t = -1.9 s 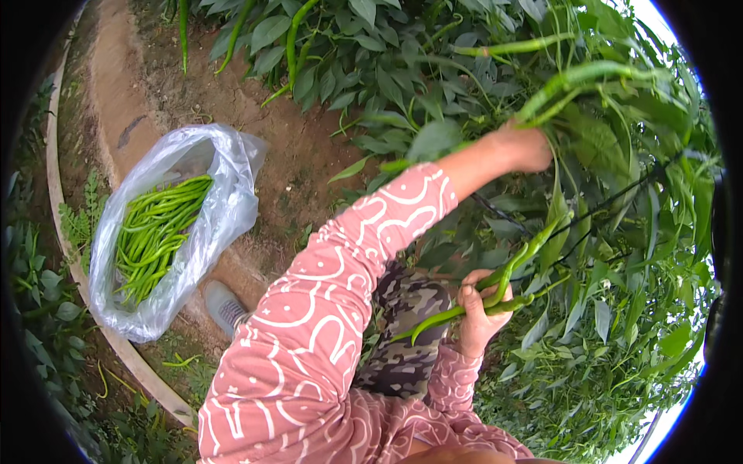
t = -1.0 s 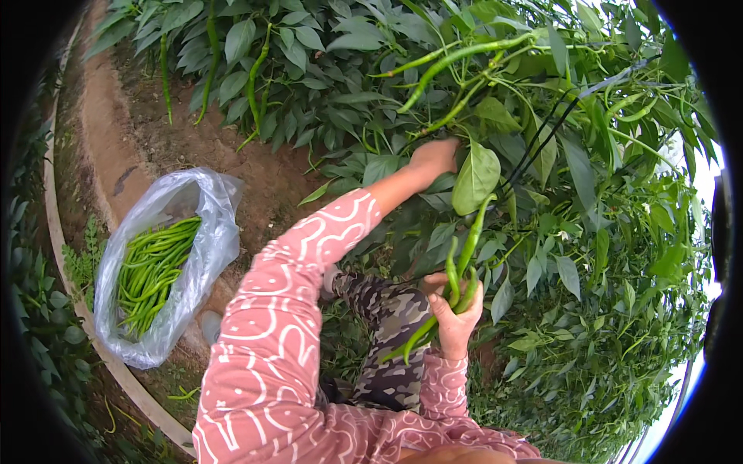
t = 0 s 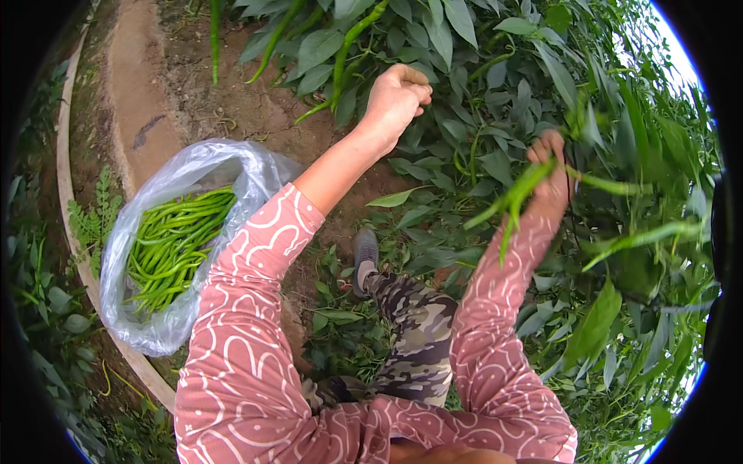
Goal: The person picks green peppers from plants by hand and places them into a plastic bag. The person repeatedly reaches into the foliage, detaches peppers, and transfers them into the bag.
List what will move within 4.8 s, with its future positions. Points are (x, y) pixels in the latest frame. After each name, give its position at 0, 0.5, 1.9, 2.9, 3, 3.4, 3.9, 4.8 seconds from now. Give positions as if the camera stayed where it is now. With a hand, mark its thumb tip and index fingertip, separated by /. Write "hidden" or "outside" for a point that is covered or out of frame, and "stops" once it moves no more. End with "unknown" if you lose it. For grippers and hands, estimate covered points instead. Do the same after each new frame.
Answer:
bunch of long green peppers: (517, 197) (570, 260) (557, 260) (568, 257) (567, 256) (535, 271) (554, 260) (549, 263)
long green pepper: hidden (603, 189) (599, 239) hidden hidden hidden hidden hidden
long green pepper: hidden hidden (609, 119) (610, 166) (599, 136) (538, 252) hidden hidden
left hand: (427, 87)/(427, 82) (554, 177)/(565, 175) (634, 212)/(620, 207) (628, 104)/(627, 110) (647, 56)/(652, 49) (620, 197)/(618, 193) (510, 192)/(521, 188) (521, 178)/(521, 170)
right hand: (558, 133)/(550, 130) (589, 251)/(591, 235) (579, 250)/(585, 229) (574, 258)/(581, 234) (573, 258)/(579, 229) (565, 247)/(570, 222) (576, 252)/(581, 224) (571, 253)/(576, 226)

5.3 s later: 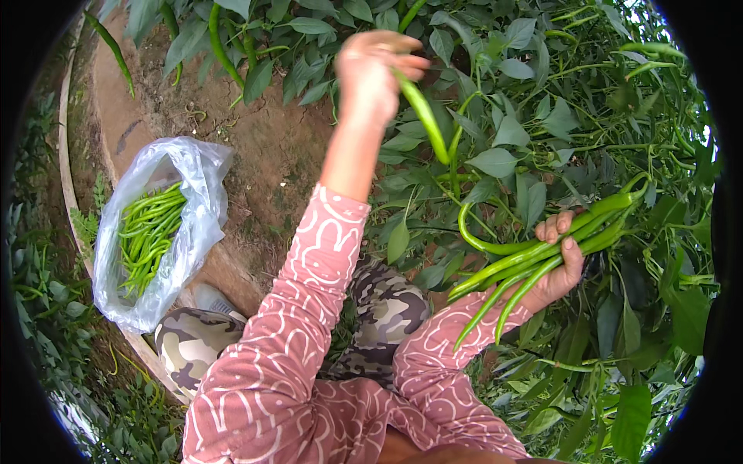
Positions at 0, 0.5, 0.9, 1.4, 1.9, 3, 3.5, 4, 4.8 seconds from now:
bunch of long green peppers: (546, 252) (553, 248) (558, 247) (555, 245) (548, 237) (547, 248) (548, 247) (543, 236) (544, 255)
curled green pepper: hidden (439, 107) (458, 111) (491, 120) (521, 149) (326, 159) (293, 58) (433, 155) hidden
long green pepper: hidden hidden hidden (566, 120) (597, 99) hidden hidden hidden hidden
long thin green pepper: hidden hidden hidden hidden hidden (460, 165) (528, 151) (535, 243) hidden
left hand: (392, 47)/(394, 29) (556, 159)/(551, 154) (542, 185)/(529, 178) (595, 82)/(607, 87) (575, 11)/(589, 23) (466, 108)/(460, 98) (561, 39)/(547, 54) (600, 163)/(592, 156) (453, 183)/(448, 174)
right hand: (566, 242)/(581, 206) (564, 242)/(585, 207) (566, 246)/(583, 210) (564, 238)/(576, 208) (558, 223)/(572, 203) (571, 241)/(581, 212) (566, 235)/(574, 200) (567, 222)/(562, 196) (576, 245)/(582, 215)

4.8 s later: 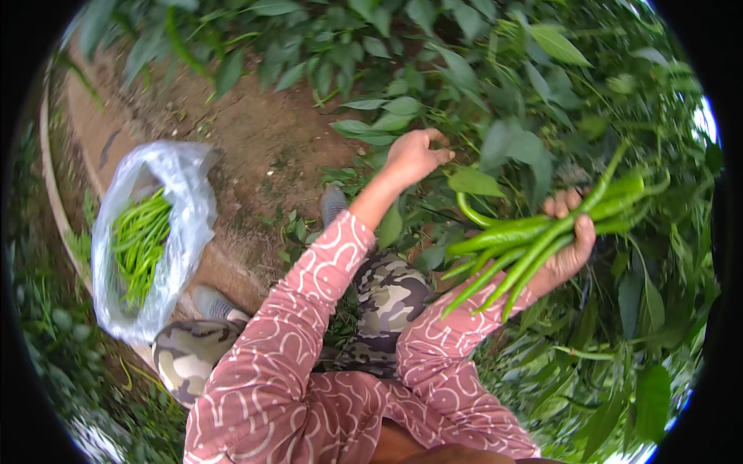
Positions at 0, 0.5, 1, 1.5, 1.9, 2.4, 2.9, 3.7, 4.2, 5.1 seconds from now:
bunch of long green peppers: (548, 232) (552, 218) (545, 228) (546, 226) (552, 228) (551, 235) (550, 235) (526, 210) (306, 217) (241, 276)
curved green pepper: hidden (376, 157) (304, 118) (392, 198) (416, 162) (340, 164) (320, 169) (252, 186) (233, 283) hidden
slender green pepper: hidden hidden hidden hidden hidden hidden hidden (277, 163) (246, 263) hidden
left hand: (445, 157)/(440, 147) (452, 138)/(450, 139) (344, 134)/(344, 132) (417, 156)/(398, 128) (467, 117)/(464, 110) (320, 153)/(314, 156) (399, 160)/(393, 148) (263, 85)/(272, 99) (182, 167)/(204, 191) (76, 243)/(72, 235)
right hand: (583, 220)/(587, 188) (572, 209)/(574, 177) (569, 215)/(582, 187) (574, 213)/(579, 191) (573, 218)/(587, 188) (580, 221)/(588, 196) (583, 217)/(586, 194) (559, 190)/(560, 148) (299, 211)/(310, 179) (234, 250)/(223, 228)

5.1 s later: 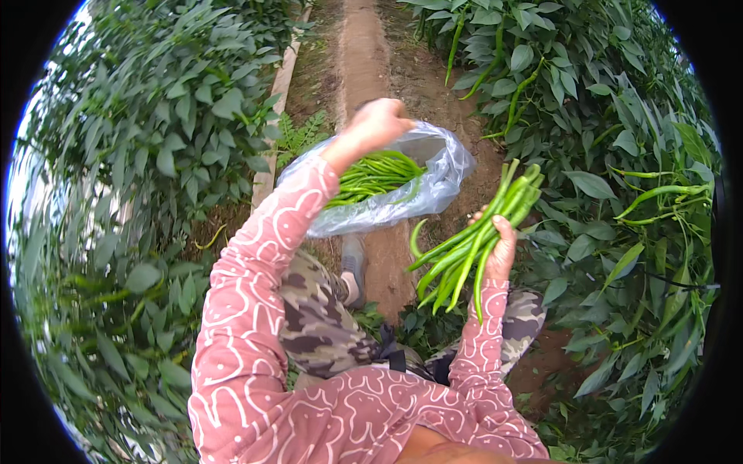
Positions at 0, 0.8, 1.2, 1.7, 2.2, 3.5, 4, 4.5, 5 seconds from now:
pink sack of green peppers: hidden hidden hidden hidden (510, 439) outside outside outside (481, 442)
bunch of long green peppers: (478, 235) (388, 192) (390, 212) (394, 198) hidden hidden hidden hidden hidden
left hand: (412, 126)/(400, 119) (379, 119)/(380, 119) (373, 120)/(377, 106) (315, 71)/(305, 60) (398, 117)/(399, 97) outside (459, 445)/(461, 449) (483, 457)/outside (476, 450)/(480, 450)
right hand: (496, 217)/(489, 207) (407, 181)/(397, 179) (410, 203)/(408, 201) (387, 199)/(394, 201) (405, 184)/(429, 164) outside outside (465, 425)/(469, 429) (493, 430)/(495, 434)

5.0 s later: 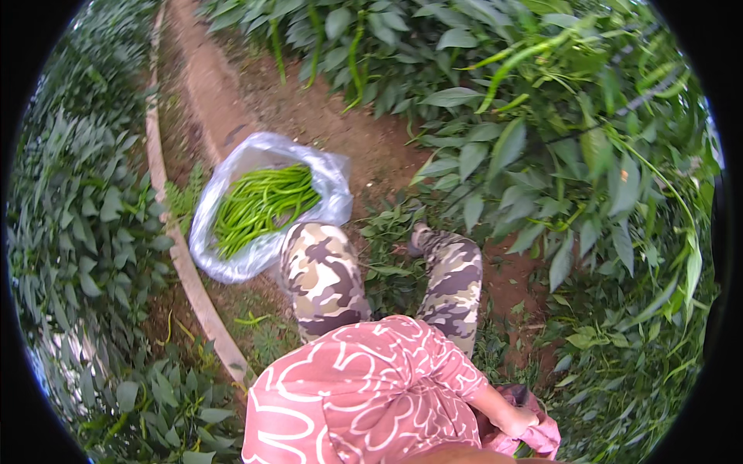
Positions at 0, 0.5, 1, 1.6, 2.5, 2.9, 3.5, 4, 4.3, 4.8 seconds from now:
clear plastic bag of green peppers: (265, 205) (265, 205) (265, 205) (265, 205) (265, 205) (274, 180) (279, 184) (283, 202) (271, 191) (238, 123)
pink sack of green peppers: (522, 427) (528, 418) (516, 421) (539, 126) stops
left hand: (521, 441)/(525, 437) (521, 426)/(527, 420) (502, 418)/(516, 400) (414, 143)/(407, 130) (191, 135)/(182, 136) (262, 191)/(259, 197) (276, 211)/(281, 213) (271, 215)/(281, 229) (279, 221)/(276, 219) (244, 154)/(239, 152)
right hand: (528, 405)/(532, 406) (542, 389)/(546, 390) (540, 415)/(543, 415) (515, 322)/(514, 315) (317, 121)/(320, 120) (304, 120)/(297, 109) (311, 128)/(306, 105) (268, 135)/(253, 126) (264, 123)/(259, 121) (258, 59)/(250, 57)

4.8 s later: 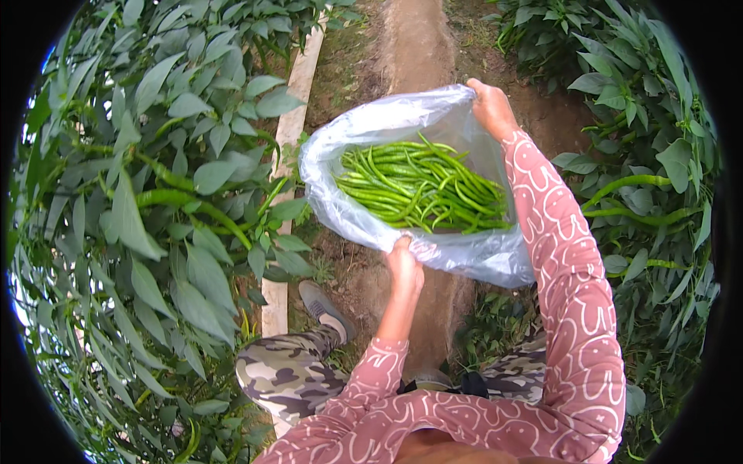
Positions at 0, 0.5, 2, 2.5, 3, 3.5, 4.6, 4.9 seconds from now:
clear plastic bag of green peppers: (418, 188) (423, 153) (435, 120) (435, 120) (435, 120) (435, 120) hidden hidden
left hand: (409, 236)/(401, 224) (444, 211)/(446, 206) (436, 309)/(428, 267) (539, 276)/(564, 247) (532, 195)/(537, 189) (522, 158)/(520, 154) (507, 163)/(507, 159) (509, 178)/(509, 172)
right hand: (478, 94)/(466, 82) (479, 90)/(472, 80) (547, 229)/(550, 217) (504, 180)/(503, 180) (522, 196)/(521, 193) (595, 334)/(594, 328) (588, 436)/(591, 437) (581, 425)/(583, 429)

